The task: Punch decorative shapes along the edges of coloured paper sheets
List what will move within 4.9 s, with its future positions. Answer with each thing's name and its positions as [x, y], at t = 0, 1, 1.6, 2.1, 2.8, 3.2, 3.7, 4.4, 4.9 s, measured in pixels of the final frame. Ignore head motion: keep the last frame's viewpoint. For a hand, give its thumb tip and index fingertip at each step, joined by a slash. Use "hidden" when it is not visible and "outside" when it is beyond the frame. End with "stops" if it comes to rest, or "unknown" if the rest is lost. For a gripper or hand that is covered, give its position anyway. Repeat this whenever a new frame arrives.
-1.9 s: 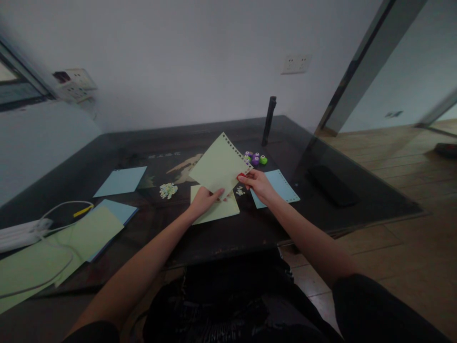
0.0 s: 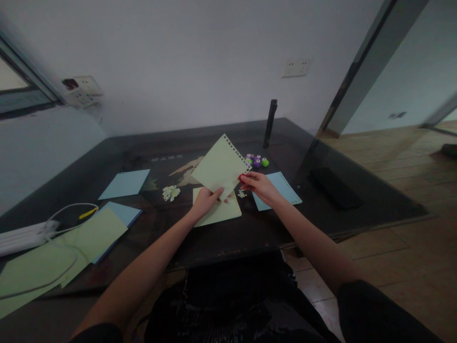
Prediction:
pale green perforated paper sheet: [222, 167] [222, 167] [223, 167] [224, 166] [224, 166] [225, 165] [218, 161] [213, 162] [213, 163]
small red craft punch: [243, 178] [243, 179] [244, 179] [243, 178] [244, 179] [244, 180] [243, 183] [261, 162] [257, 164]
left hand: [224, 189]/[226, 193] [224, 190]/[226, 194] [224, 190]/[224, 193] [223, 189]/[225, 193] [224, 189]/[226, 193] [222, 187]/[224, 196] [217, 183]/[220, 192] stops
right hand: [241, 178]/[242, 179] [240, 183]/[245, 179] [241, 182]/[243, 179] [242, 181]/[245, 179] [242, 180]/[243, 180] [241, 183]/[243, 181] [241, 185]/[241, 182] [258, 162]/[258, 156] [254, 168]/[256, 169]

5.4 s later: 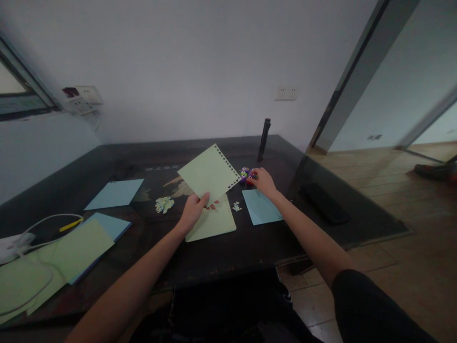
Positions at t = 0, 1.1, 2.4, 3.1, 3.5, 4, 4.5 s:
pale green perforated paper sheet: [209, 175] [217, 178] [220, 186] [221, 190] stops
left hand: [210, 194]/[214, 201] [216, 198]/[219, 206] [217, 202]/[216, 210] [217, 209]/[212, 226] [222, 203]/[221, 199] [228, 209]/[224, 204] [226, 206]/[223, 204]
right hand: [247, 180]/[250, 177] [236, 192]/[238, 195] [236, 192]/[236, 197] [235, 192]/[237, 197] [227, 198]/[231, 203] [226, 202]/[228, 206] [224, 204]/[227, 206]

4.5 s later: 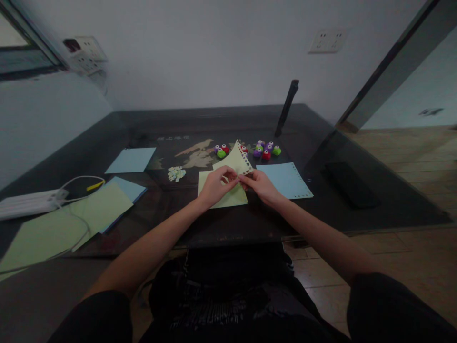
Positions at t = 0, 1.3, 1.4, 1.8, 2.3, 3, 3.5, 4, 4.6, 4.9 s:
pale green perforated paper sheet: [233, 164] [231, 161] [231, 162] [233, 165] [233, 164] [233, 165] [234, 167] [235, 169] [238, 166] [245, 160]
right hand: [237, 177]/[240, 179] [237, 180]/[238, 178] [237, 180]/[238, 177] [237, 180]/[238, 178] [237, 180]/[238, 179] [238, 180]/[239, 178] [238, 179]/[240, 179] [237, 179]/[241, 179] [240, 175]/[244, 177] [247, 169]/[247, 166]

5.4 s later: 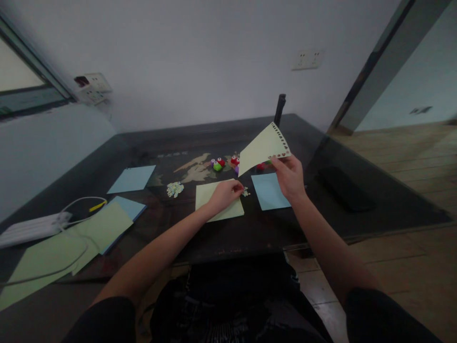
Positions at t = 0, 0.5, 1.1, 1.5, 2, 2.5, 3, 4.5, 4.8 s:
pale green perforated paper sheet: [264, 149] [269, 147] [239, 163] [234, 159] [236, 158] [243, 169] [247, 175] [277, 189] [277, 190]
left hand: [242, 191]/[243, 193] [242, 188]/[246, 189] [230, 169]/[230, 168] [227, 169]/[226, 168] [228, 170]/[227, 168] [234, 175]/[233, 172] [237, 179]/[236, 173] [249, 185]/[254, 181] [249, 187]/[255, 182]
right hand: [270, 158]/[268, 154] [272, 158]/[271, 153] [259, 170]/[257, 166] [257, 169]/[256, 170] [254, 174]/[257, 177] [266, 161]/[265, 164] [262, 169]/[264, 168] [289, 183]/[292, 178] [289, 184]/[292, 178]

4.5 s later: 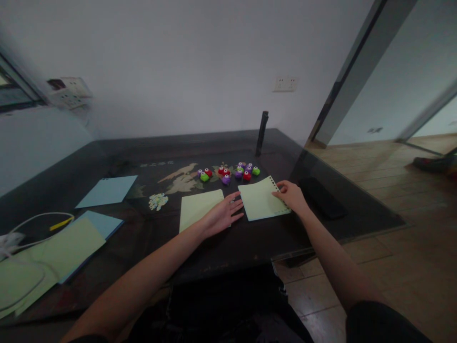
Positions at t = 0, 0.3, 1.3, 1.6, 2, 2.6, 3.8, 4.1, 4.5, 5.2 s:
pale green perforated paper sheet: [202, 211] [202, 211] [202, 211] [202, 211] [202, 211] [202, 211] [198, 213] [199, 199] [202, 188] [234, 155]
left hand: [236, 196]/[241, 192] [236, 197]/[242, 192] [257, 232]/[261, 222] [257, 235]/[260, 223] [255, 230]/[258, 221] [194, 202]/[193, 194] [195, 204]/[192, 191] [192, 191]/[191, 185] [196, 194]/[198, 198] [200, 192]/[203, 193]
right hand: [274, 193]/[276, 188] [273, 194]/[276, 188] [266, 182]/[262, 180] [266, 184]/[263, 182] [268, 183]/[265, 181] [217, 199]/[216, 188] [215, 200]/[216, 198] [218, 188]/[218, 185] [222, 178]/[223, 176] [239, 169]/[240, 166]

